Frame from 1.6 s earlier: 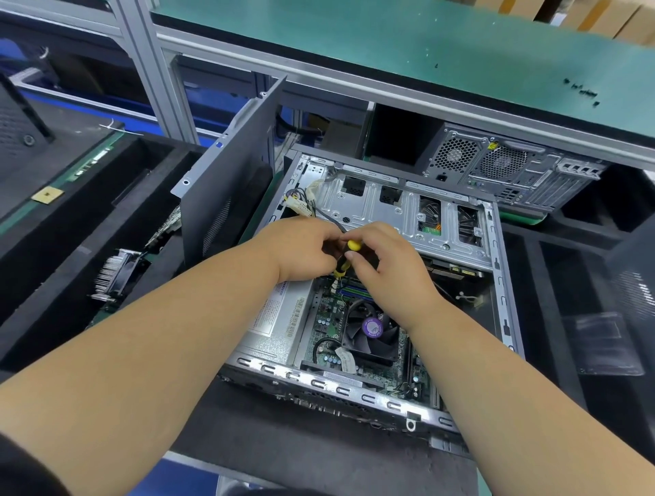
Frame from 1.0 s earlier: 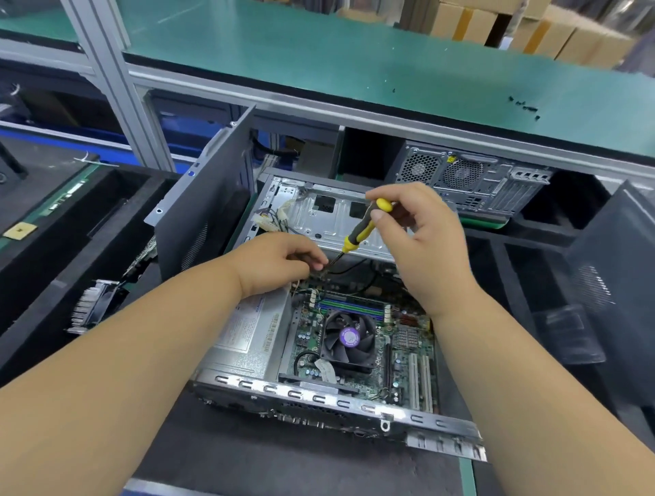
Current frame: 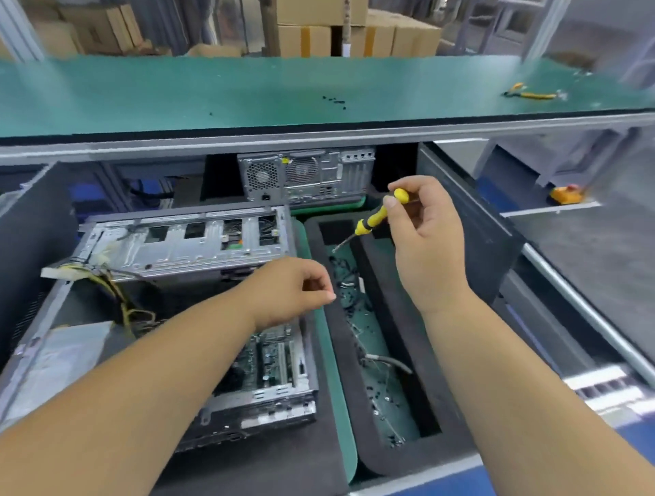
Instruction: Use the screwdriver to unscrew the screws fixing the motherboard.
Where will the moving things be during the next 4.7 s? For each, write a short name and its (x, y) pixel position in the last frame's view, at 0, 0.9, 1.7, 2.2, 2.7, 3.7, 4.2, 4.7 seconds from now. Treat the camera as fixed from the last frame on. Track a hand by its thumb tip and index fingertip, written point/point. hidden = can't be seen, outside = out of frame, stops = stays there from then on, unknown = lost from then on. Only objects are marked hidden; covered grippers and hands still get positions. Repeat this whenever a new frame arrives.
yellow and black screwdriver: (370, 222) (324, 218) (174, 276) (160, 295) (165, 296) (173, 296) stops
left hand: (334, 296)/(328, 300) (306, 274)/(301, 283) (128, 309)/(143, 314) (128, 312)/(128, 326) (133, 311)/(135, 324) (155, 339)/(162, 326) (149, 323)/(156, 319) (149, 328)/(148, 329)
right hand: (393, 198)/(391, 191) (333, 201)/(331, 198) (177, 280)/(169, 268) (172, 296)/(157, 286) (175, 298)/(164, 283) (184, 297)/(170, 287) stops

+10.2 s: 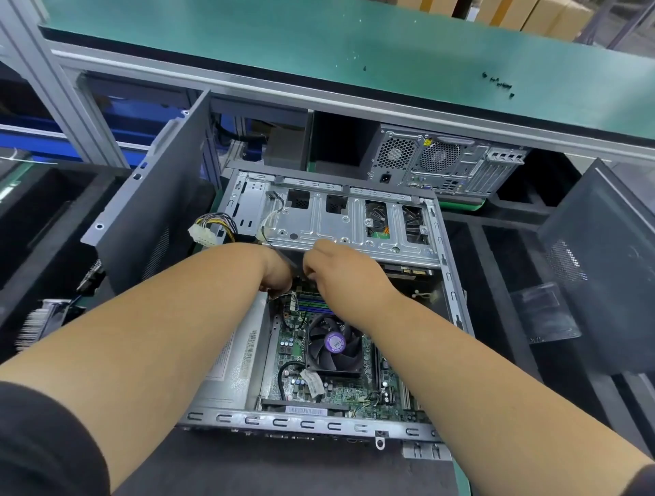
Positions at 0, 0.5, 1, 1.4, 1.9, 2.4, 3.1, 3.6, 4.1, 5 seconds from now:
yellow and black screwdriver: hidden hidden (310, 276) (311, 282) (325, 279) (319, 276) (313, 277) (311, 276) (301, 277) (294, 264)
left hand: (268, 288)/(271, 293) (291, 288)/(285, 294) (276, 275)/(277, 279) (274, 287)/(280, 288) (281, 303)/(277, 313) (275, 301)/(282, 300) stops
right hand: (324, 275)/(312, 272) (321, 301)/(311, 281) (304, 276)/(327, 281) (332, 297)/(319, 272) (328, 280)/(330, 266) (322, 277)/(323, 264) (317, 278)/(317, 263) (316, 279)/(315, 264) (297, 278)/(315, 266) (300, 261)/(289, 254)

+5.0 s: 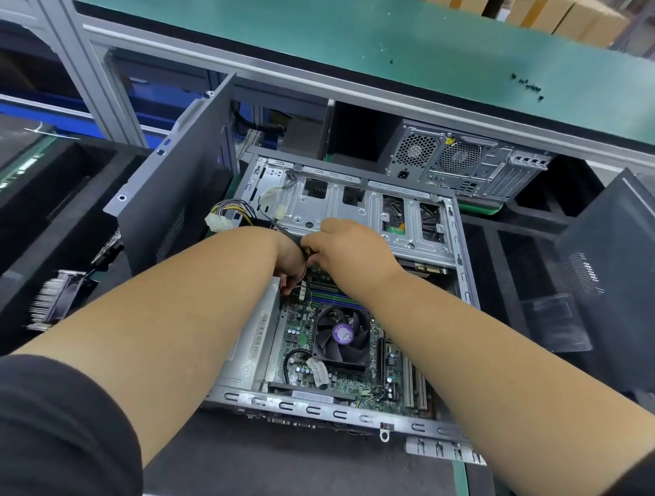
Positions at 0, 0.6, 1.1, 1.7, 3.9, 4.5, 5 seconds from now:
left hand: (284, 284)/(291, 290) (284, 278)/(287, 287) (286, 276)/(292, 284) (291, 278)/(292, 286) (296, 272)/(292, 283) unknown
right hand: (313, 250)/(303, 242) (311, 250)/(314, 235) (306, 249)/(313, 238) (309, 256)/(313, 247) (313, 257)/(315, 243) (317, 256)/(316, 243) (322, 254)/(319, 240)

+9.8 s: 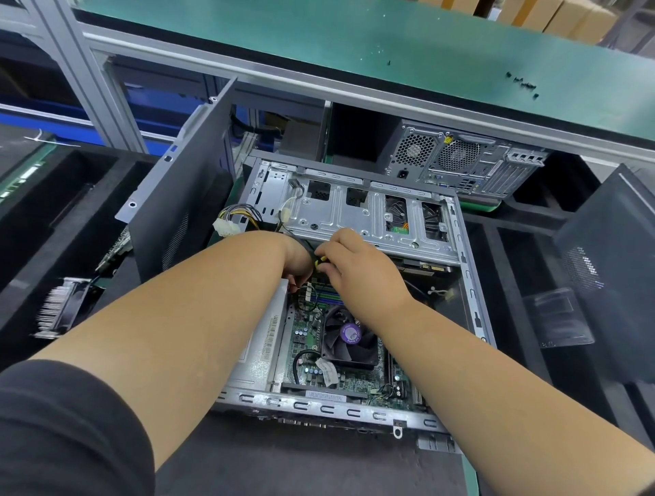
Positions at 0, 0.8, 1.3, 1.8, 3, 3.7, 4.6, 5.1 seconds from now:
yellow and black screwdriver: (319, 261) (327, 267) (337, 262) (337, 264) (469, 262) outside (638, 287) (435, 250)
left hand: (296, 277)/(298, 283) (295, 280)/(302, 289) (290, 279)/(294, 285) (286, 281)/(289, 280) (369, 289)/(342, 285) (512, 307)/(512, 320) (565, 325)/(570, 329) (370, 275)/(379, 285)
right hand: (323, 264)/(322, 253) (342, 264)/(334, 259) (349, 263)/(340, 258) (347, 265)/(339, 261) (489, 251)/(489, 244) outside outside/(653, 266) (448, 250)/(447, 235)

